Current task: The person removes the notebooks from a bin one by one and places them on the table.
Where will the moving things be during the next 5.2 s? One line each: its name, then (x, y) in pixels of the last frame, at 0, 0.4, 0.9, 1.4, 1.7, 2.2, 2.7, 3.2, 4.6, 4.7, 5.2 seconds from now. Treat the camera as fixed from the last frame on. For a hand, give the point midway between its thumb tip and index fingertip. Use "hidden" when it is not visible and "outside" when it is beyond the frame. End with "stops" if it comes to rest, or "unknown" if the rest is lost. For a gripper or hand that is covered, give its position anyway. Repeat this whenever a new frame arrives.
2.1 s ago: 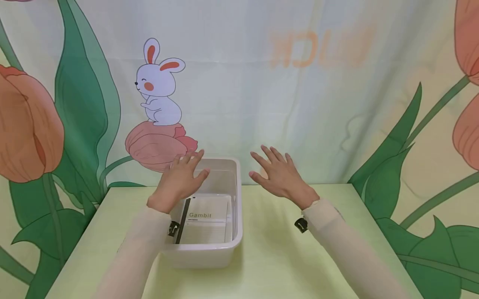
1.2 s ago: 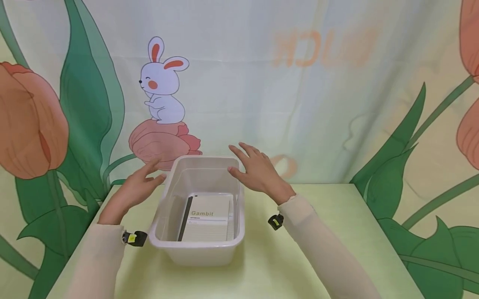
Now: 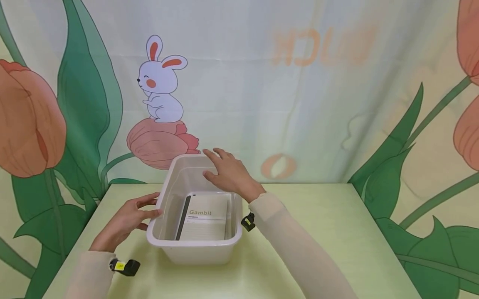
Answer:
white Gambit notebook with dark spine: (204, 218) (204, 218) (204, 218) (204, 218) (199, 222) (199, 221) (199, 220) (200, 220) (198, 195) (198, 190) (211, 176)
right hand: (203, 160) (196, 164) (191, 184) (191, 197) (192, 202) (192, 205) (189, 199) (185, 197) (175, 162) (173, 159) (185, 143)

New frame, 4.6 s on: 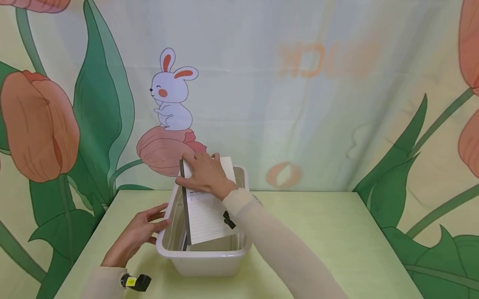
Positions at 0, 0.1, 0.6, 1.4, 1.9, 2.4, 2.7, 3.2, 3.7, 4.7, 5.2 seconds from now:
white Gambit notebook with dark spine: (209, 200) (209, 196) (223, 182) (277, 185) (292, 207) (288, 222) (283, 223) (279, 220) stops
right hand: (184, 168) (182, 165) (194, 149) (250, 153) (266, 173) (261, 190) (255, 193) (251, 191) (251, 184) (252, 165) (241, 159)

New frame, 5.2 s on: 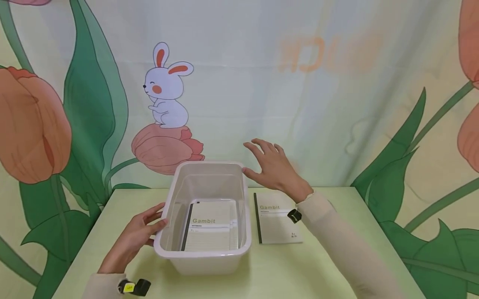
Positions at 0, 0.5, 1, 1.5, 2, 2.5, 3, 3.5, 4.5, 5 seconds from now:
right hand: (239, 156) (218, 153) (200, 158) (196, 169) (195, 181) (194, 194) (192, 206) stops

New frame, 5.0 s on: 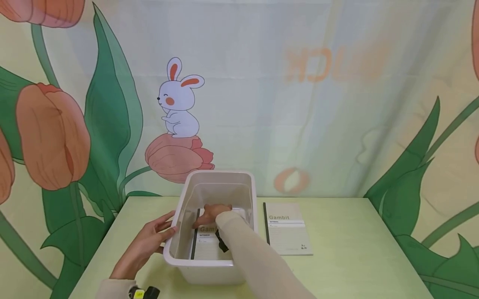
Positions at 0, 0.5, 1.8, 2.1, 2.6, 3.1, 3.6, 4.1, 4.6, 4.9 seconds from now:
white Gambit notebook with dark spine: (215, 234) (216, 231) (214, 212) (213, 201) (223, 189) (268, 183) (307, 204) (325, 216) (333, 221) (336, 223)
right hand: (199, 211) (197, 203) (191, 180) (188, 173) (195, 160) (241, 156) (278, 175) (293, 187) (299, 192) (301, 193)

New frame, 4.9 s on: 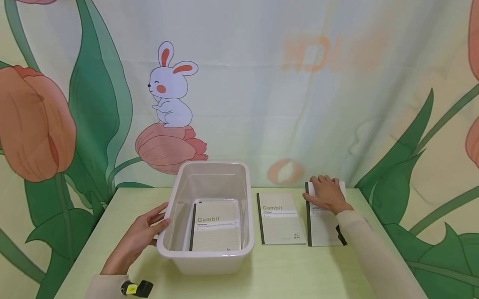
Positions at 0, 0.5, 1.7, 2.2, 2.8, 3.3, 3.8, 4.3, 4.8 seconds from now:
right hand: (294, 184) (290, 185) (290, 177) (284, 166) (264, 159) (238, 161) (219, 165) (203, 173) (200, 178)

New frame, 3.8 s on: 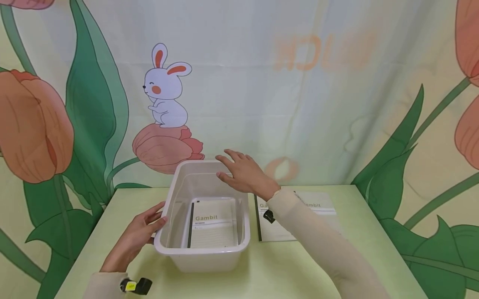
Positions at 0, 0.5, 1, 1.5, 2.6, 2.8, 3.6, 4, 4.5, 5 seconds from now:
right hand: (215, 164) (200, 172) (196, 178) (193, 187) (196, 205) (196, 205) (197, 211) (195, 206) (192, 205) (189, 195)

